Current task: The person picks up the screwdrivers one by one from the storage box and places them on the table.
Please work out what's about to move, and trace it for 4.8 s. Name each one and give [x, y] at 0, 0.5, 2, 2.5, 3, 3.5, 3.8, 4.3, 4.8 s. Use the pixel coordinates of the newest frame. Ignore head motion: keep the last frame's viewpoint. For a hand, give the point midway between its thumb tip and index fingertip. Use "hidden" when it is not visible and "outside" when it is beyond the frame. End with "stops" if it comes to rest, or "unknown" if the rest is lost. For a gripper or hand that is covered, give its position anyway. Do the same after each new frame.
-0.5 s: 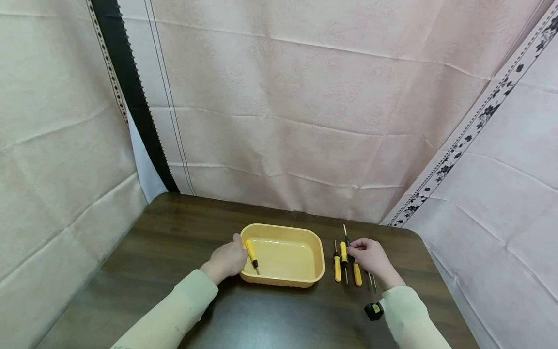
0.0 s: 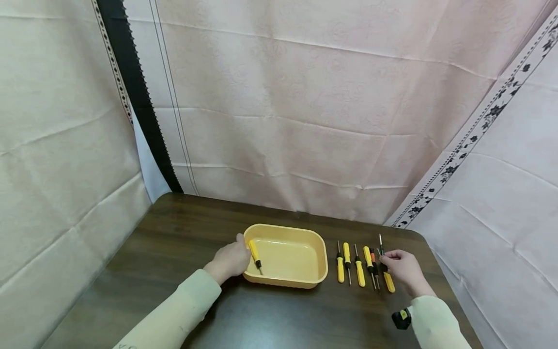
black-handled screwdriver: [382, 255] [396, 266] [394, 274] stops
left hand: [242, 243] [242, 243] [239, 251] [238, 255] stops
right hand: [380, 258] [394, 269] [393, 279] [392, 279] [392, 278] [390, 258] [364, 243] [327, 237] [307, 239]

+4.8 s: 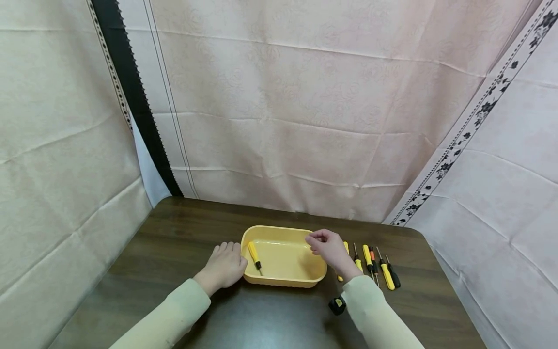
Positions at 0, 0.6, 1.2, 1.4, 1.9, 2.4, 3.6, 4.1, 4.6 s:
yellow-handled screwdriver: [255, 257] [255, 257] [255, 257] [255, 257] [270, 254] [281, 253] [279, 249] [319, 230] [362, 240]
right hand: [306, 238] [278, 252] [262, 264] [260, 265] [271, 262] [283, 259] [279, 254] [317, 235] [359, 242]

